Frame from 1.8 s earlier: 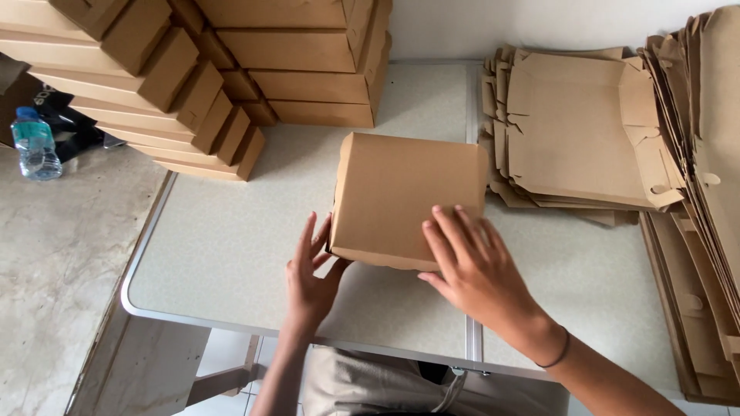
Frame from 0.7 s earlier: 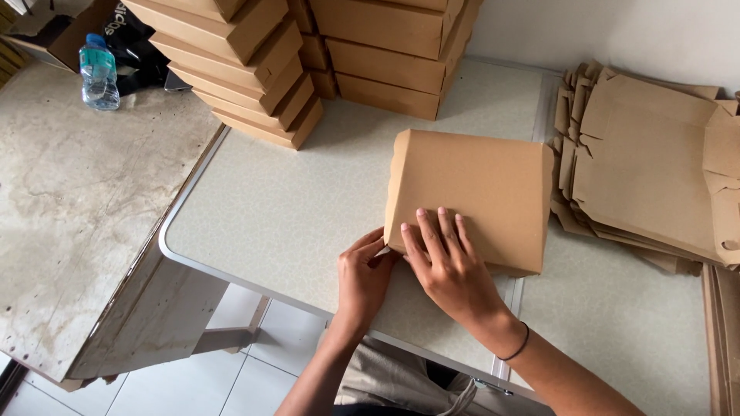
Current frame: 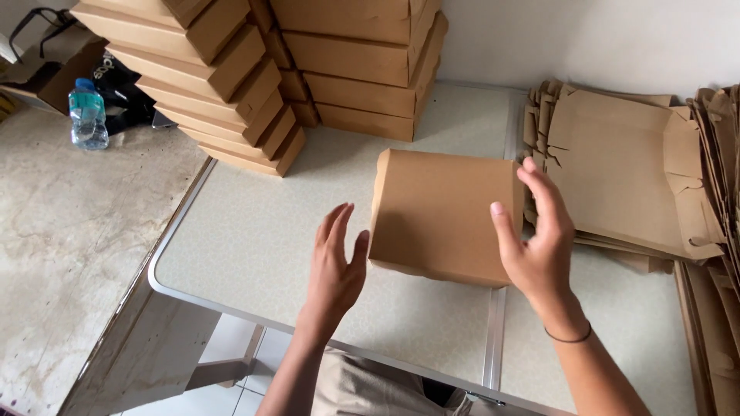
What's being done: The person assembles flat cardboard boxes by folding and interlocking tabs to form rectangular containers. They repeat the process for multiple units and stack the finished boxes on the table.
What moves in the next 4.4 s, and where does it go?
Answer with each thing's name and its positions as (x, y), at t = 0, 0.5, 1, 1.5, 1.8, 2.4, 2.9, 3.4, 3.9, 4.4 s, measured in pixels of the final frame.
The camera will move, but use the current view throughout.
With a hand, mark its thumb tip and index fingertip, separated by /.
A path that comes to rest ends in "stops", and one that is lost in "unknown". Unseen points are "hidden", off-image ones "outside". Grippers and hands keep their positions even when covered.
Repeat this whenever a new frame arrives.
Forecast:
closed brown cardboard box: (445, 216) (439, 218) (423, 220) (357, 182) (353, 173) (348, 179) stops
left hand: (364, 234)/(353, 205) (411, 227)/(374, 191) (460, 290)/(446, 234) (363, 237)/(367, 204) (349, 228)/(356, 194) (347, 224)/(345, 189) (189, 129)/(168, 146) (209, 114)/(192, 134) (138, 98)/(124, 108) (415, 195)/(403, 150)
right hand: (498, 203)/(519, 172) (481, 220)/(504, 186) (485, 206)/(490, 180) (487, 212)/(474, 196) (477, 215)/(462, 201) (471, 220)/(454, 207) (467, 217)/(451, 205) (466, 217)/(450, 206) (467, 219)/(450, 207) (472, 217)/(455, 206)

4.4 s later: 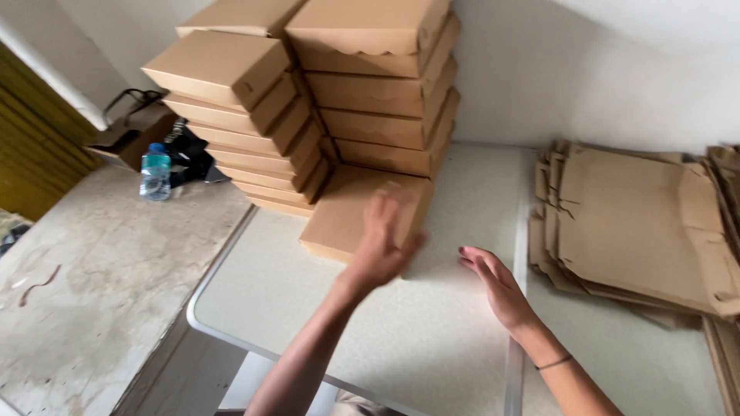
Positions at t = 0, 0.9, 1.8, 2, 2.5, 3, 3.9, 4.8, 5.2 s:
scalloped cardboard box blank: hidden outside outside outside outside outside (638, 303) (560, 239) (582, 244)
left hand: (425, 236)/(415, 197) (496, 293)/(500, 272) (499, 295)/(506, 273) (498, 295)/(504, 273) (496, 296)/(503, 273) (496, 294)/(503, 271) (510, 320)/(458, 262) (528, 279)/(517, 283) (547, 263)/(544, 271)
right hand: (479, 257)/(465, 248) outside outside outside outside outside outside/(646, 414) (586, 309)/(579, 310) (587, 302)/(576, 307)

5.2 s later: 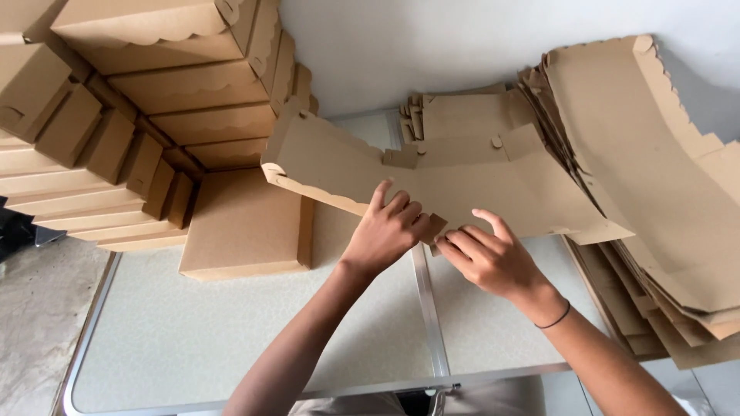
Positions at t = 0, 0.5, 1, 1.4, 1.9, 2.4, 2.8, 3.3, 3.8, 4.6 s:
scalloped cardboard box blank: (430, 191) (435, 184) (422, 180) (414, 177) (408, 191) (409, 194) (399, 210) (392, 211) (383, 209) (363, 212)
left hand: (416, 215)/(415, 223) (407, 251)/(415, 225) (424, 227)/(431, 231) (408, 218)/(414, 224) (483, 239)/(494, 209) (463, 237)/(488, 239) (473, 262)/(479, 273) (504, 277)/(492, 270) (484, 220)/(489, 205) (473, 208)/(489, 205)
right hand: (451, 239)/(444, 246) (462, 234)/(450, 234) (471, 232)/(474, 230) (563, 199)/(603, 180) (523, 208)/(538, 187) (590, 199)/(622, 186) (575, 191)/(581, 197) (515, 217)/(530, 208) (499, 247)/(504, 221) (497, 219)/(492, 224)

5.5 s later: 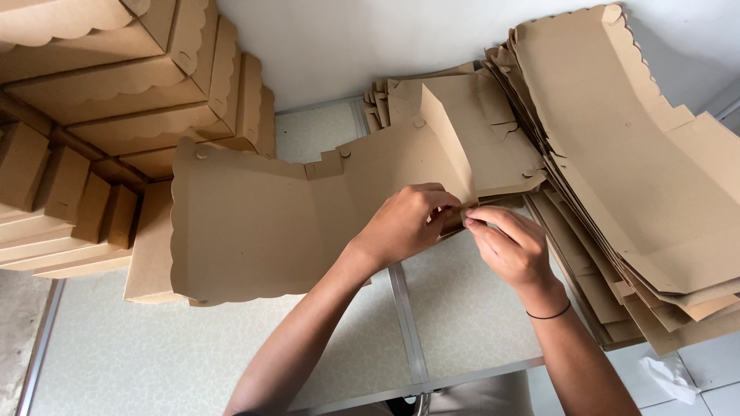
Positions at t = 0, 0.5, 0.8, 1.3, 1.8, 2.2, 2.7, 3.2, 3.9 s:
scalloped cardboard box blank: (332, 215) (332, 215) (332, 216) (330, 215) (331, 217) (330, 217) (328, 215) (323, 220) (322, 227)
left hand: (445, 216)/(456, 209) (449, 213)/(461, 208) (449, 213)/(461, 209) (452, 218)/(465, 210) (458, 221)/(470, 212) (454, 217)/(470, 208) (448, 215)/(464, 210) (447, 226)/(454, 229) (455, 260)/(460, 268)
right hand: (472, 210)/(468, 228) (472, 210)/(464, 227) (472, 211)/(464, 226) (471, 209)/(468, 228) (473, 210)/(469, 227) (473, 210)/(470, 225) (471, 210)/(469, 225) (458, 228)/(461, 243) (462, 279)/(462, 281)

